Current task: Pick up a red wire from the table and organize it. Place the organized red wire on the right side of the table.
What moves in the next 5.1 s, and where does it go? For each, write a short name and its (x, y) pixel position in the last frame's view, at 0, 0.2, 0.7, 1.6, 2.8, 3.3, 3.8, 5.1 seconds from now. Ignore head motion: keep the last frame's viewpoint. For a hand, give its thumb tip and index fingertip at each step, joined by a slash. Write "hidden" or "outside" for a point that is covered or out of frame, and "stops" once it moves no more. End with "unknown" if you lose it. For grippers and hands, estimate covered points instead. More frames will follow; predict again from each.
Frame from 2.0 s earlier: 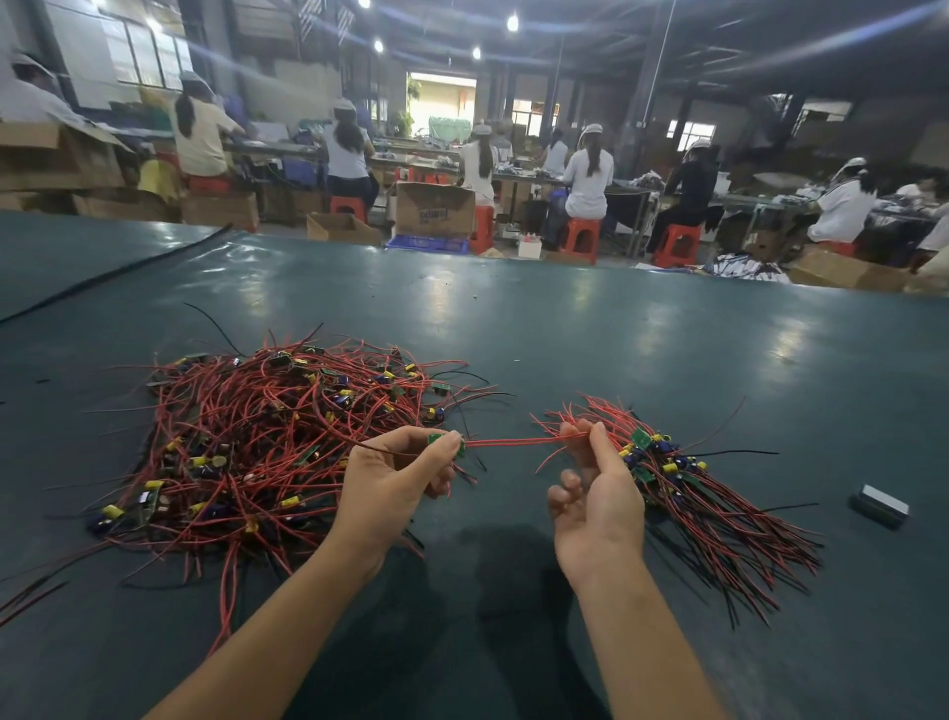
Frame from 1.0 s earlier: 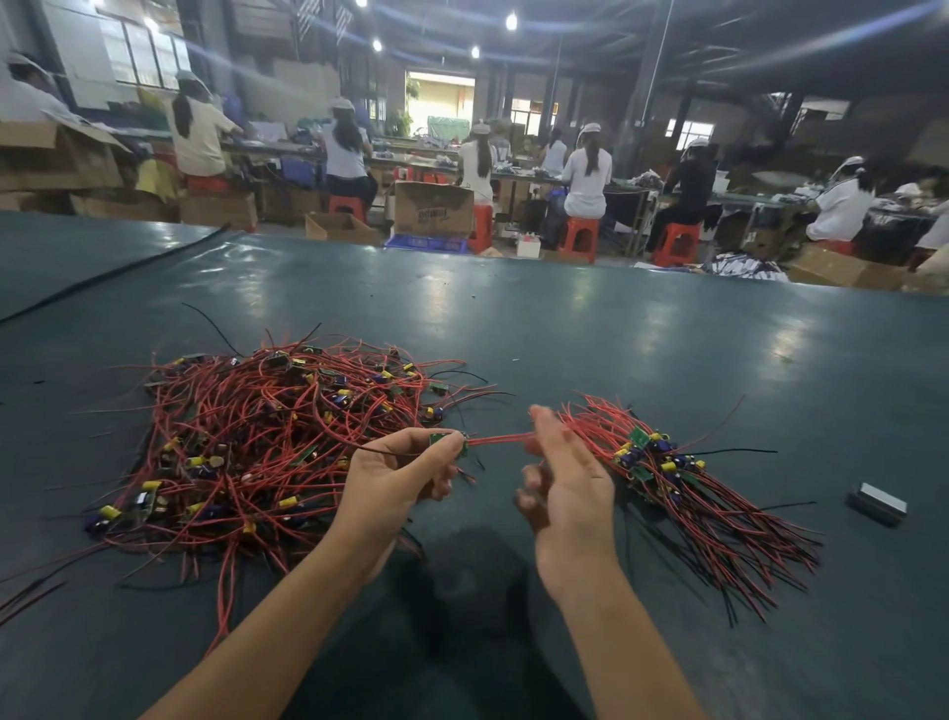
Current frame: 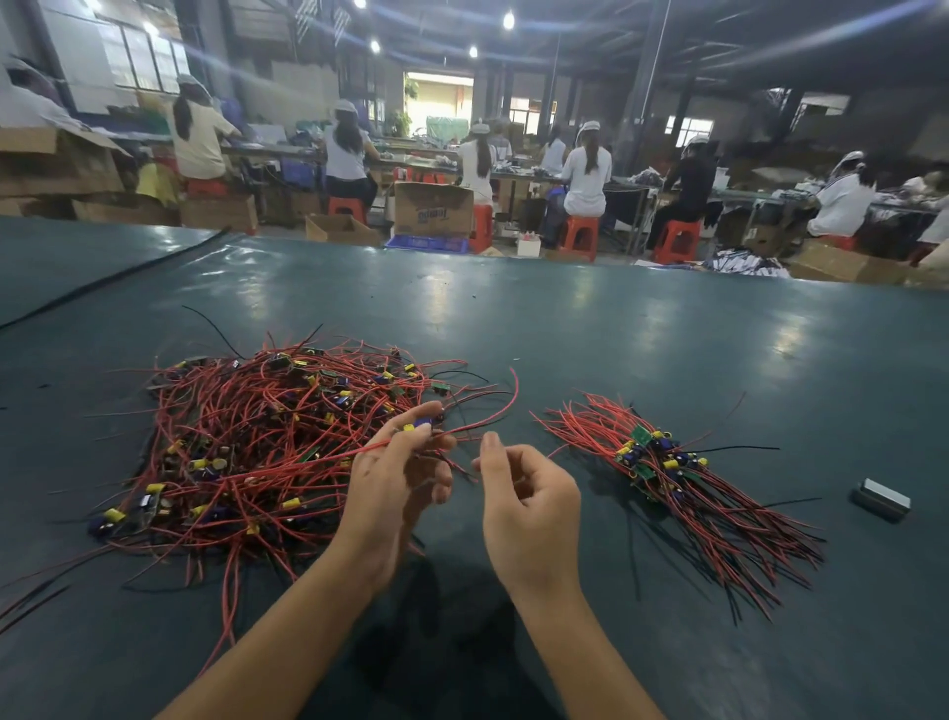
red wire with small circuit board: (420, 429) (440, 439) (432, 445) (430, 440) (442, 445) (551, 416) (648, 437) hidden
left hand: (428, 429)/(445, 407) (443, 445)/(469, 419) (457, 430)/(468, 457) (460, 428)/(466, 457) (473, 431)/(477, 467) (450, 428)/(475, 447) (448, 440)/(479, 464) (393, 454)/(378, 423)
right hand: (485, 431)/(470, 477) (471, 437)/(441, 455) (493, 434)/(471, 437) (544, 410)/(521, 420) (467, 435)/(450, 453) (576, 410)/(547, 427) (645, 442)/(636, 446) (562, 451)/(561, 436)

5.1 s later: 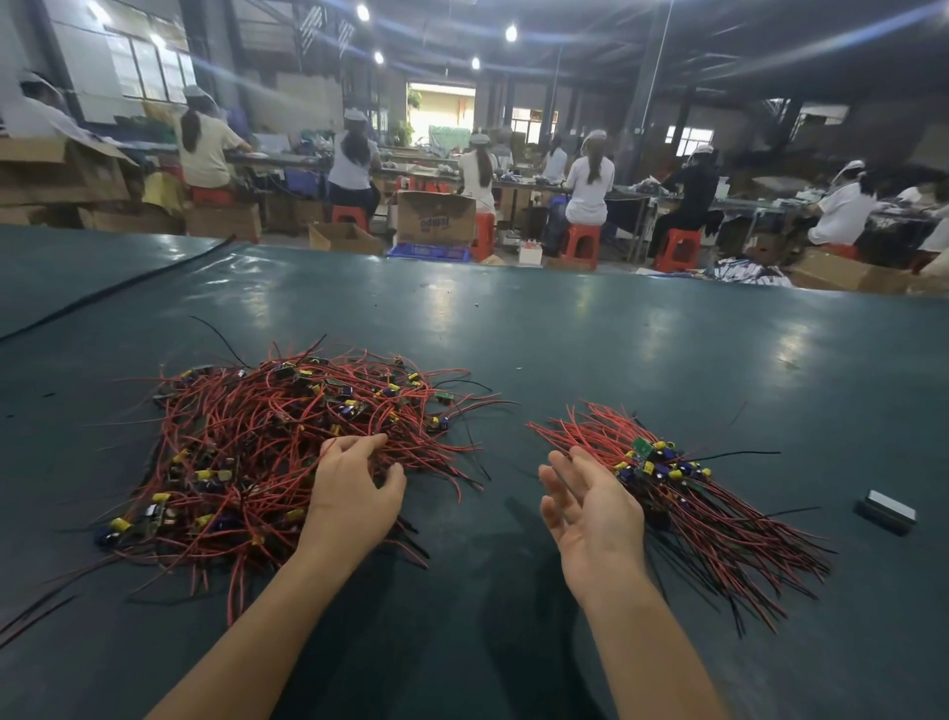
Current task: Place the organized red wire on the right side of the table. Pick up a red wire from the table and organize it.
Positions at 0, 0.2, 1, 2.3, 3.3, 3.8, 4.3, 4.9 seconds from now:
red wire with small circuit board: hidden hidden (502, 458) (477, 459) (451, 455) (461, 461) stops
left hand: (396, 464)/(381, 433) (392, 460)/(391, 439) (496, 489)/(495, 516) (463, 445)/(507, 507) (449, 433)/(467, 473) (459, 439)/(475, 477) (476, 449)/(495, 471) (456, 437)/(473, 474)
right hand: (565, 461)/(564, 447) (561, 461)/(559, 449) (497, 475)/(505, 462) (484, 454)/(461, 445) (544, 438)/(541, 434) (573, 448)/(573, 431) (472, 449)/(457, 445) (558, 429)/(544, 434)

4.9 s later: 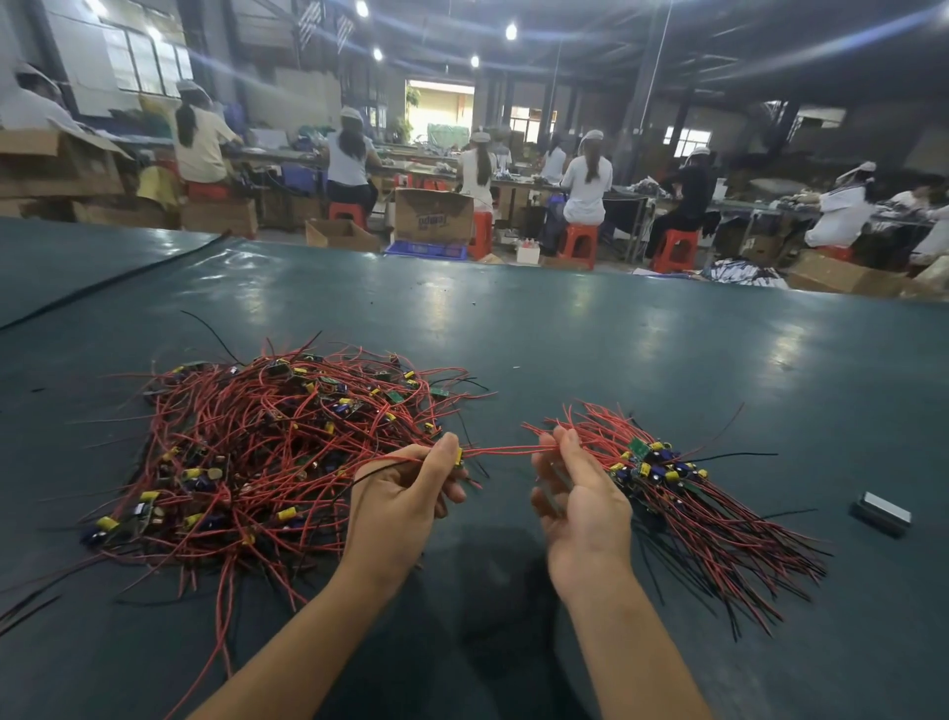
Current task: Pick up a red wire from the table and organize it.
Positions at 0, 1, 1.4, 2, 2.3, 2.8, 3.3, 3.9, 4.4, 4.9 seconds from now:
red wire with small circuit board: (454, 456) (454, 455) (474, 501) (479, 451) (465, 463) (455, 469) (454, 470) (442, 458) stops
left hand: (451, 436)/(468, 474) (441, 412)/(462, 486) (484, 462)/(481, 530) (499, 477)/(496, 509) (459, 448)/(477, 494) (464, 453)/(463, 500) (472, 459)/(482, 500) (440, 437)/(439, 484) (463, 435)/(455, 487) (465, 452)/(478, 490)
right hand: (554, 429)/(541, 434) (514, 425)/(461, 470) (460, 454)/(437, 487) (497, 442)/(492, 454) (482, 442)/(472, 459) (493, 450)/(486, 470) (468, 457)/(460, 465) (546, 434)/(539, 440) (565, 443)/(558, 445) (457, 456)/(444, 454)

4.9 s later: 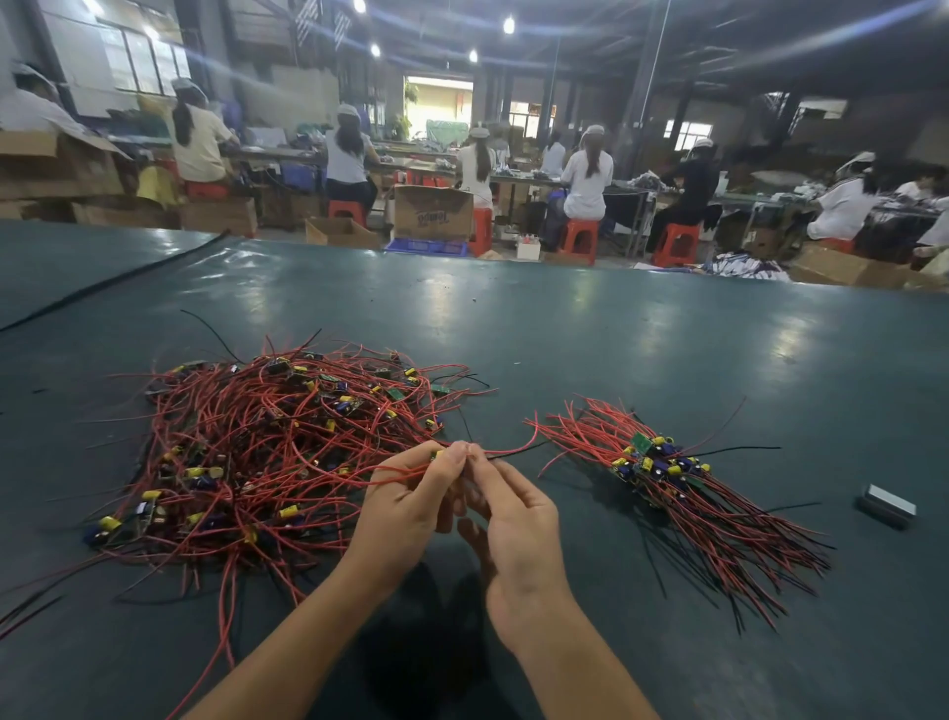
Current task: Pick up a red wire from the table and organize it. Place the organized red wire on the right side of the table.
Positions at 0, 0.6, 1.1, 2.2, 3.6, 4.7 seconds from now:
red wire with small circuit board: (448, 457) (423, 442) (383, 420) (616, 477) (611, 494) (611, 494)
left hand: (466, 448)/(479, 486) (440, 423)/(439, 474) (382, 393)/(387, 448) (478, 445)/(484, 509) (389, 450)/(389, 437) (375, 424)/(378, 436)
right hand: (458, 452)/(445, 450) (541, 437)/(534, 436) (634, 428)/(617, 430) (639, 444)/(644, 449) (539, 458)/(539, 441) (453, 488)/(453, 474)

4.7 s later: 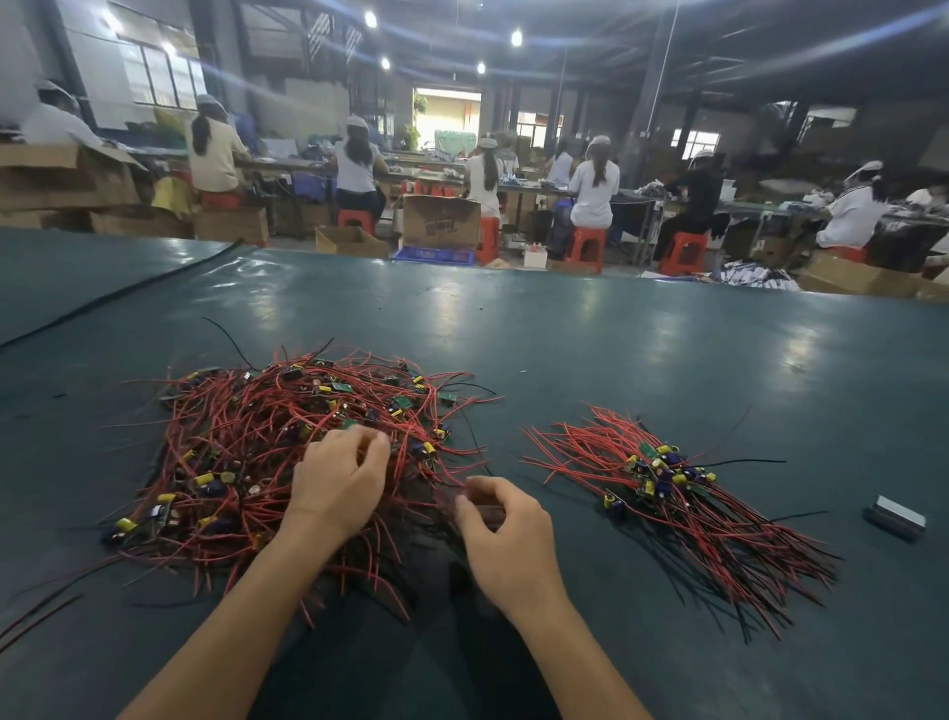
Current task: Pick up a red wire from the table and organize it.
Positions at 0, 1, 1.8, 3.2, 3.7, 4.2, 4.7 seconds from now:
red wire with small circuit board: (368, 444) (433, 419) (496, 462) (471, 477) (486, 498) (461, 481) (474, 479)
left hand: (383, 430)/(386, 442) (427, 419)/(427, 395) (490, 471)/(476, 518) (477, 464)/(461, 531) (499, 484)/(477, 541) (479, 468)/(484, 523) (484, 464)/(466, 534)
right hand: (458, 495)/(458, 480) (504, 446)/(489, 456) (513, 442)/(507, 448) (570, 443)/(553, 438) (592, 452)/(569, 446) (484, 446)/(448, 458) (577, 429)/(538, 434)

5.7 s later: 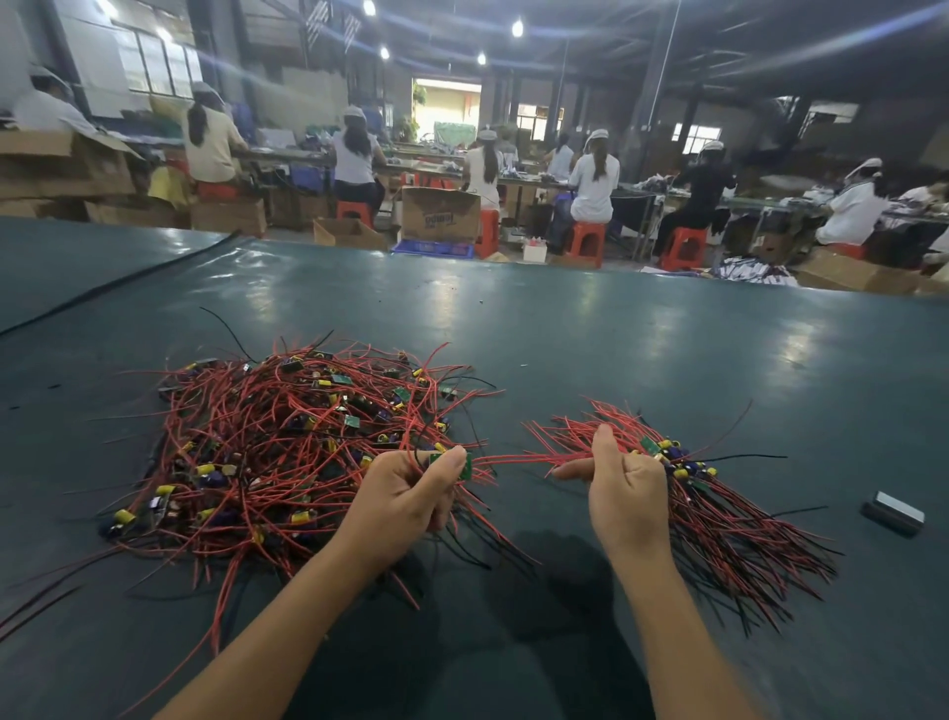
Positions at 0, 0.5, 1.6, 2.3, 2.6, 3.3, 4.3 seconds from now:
red wire with small circuit board: (449, 465) (447, 441) (459, 451) (441, 458) (431, 450) (440, 453) (451, 455)
left hand: (465, 449)/(444, 512) (457, 455)/(451, 398) (489, 449)/(465, 468) (472, 437)/(456, 495) (460, 430)/(445, 490) (470, 433)/(467, 484) (485, 437)/(462, 495)
right hand: (600, 423)/(566, 496) (439, 471)/(452, 428) (486, 442)/(466, 440) (519, 433)/(501, 432) (554, 432)/(555, 420) (503, 427)/(473, 441) (582, 423)/(566, 424)

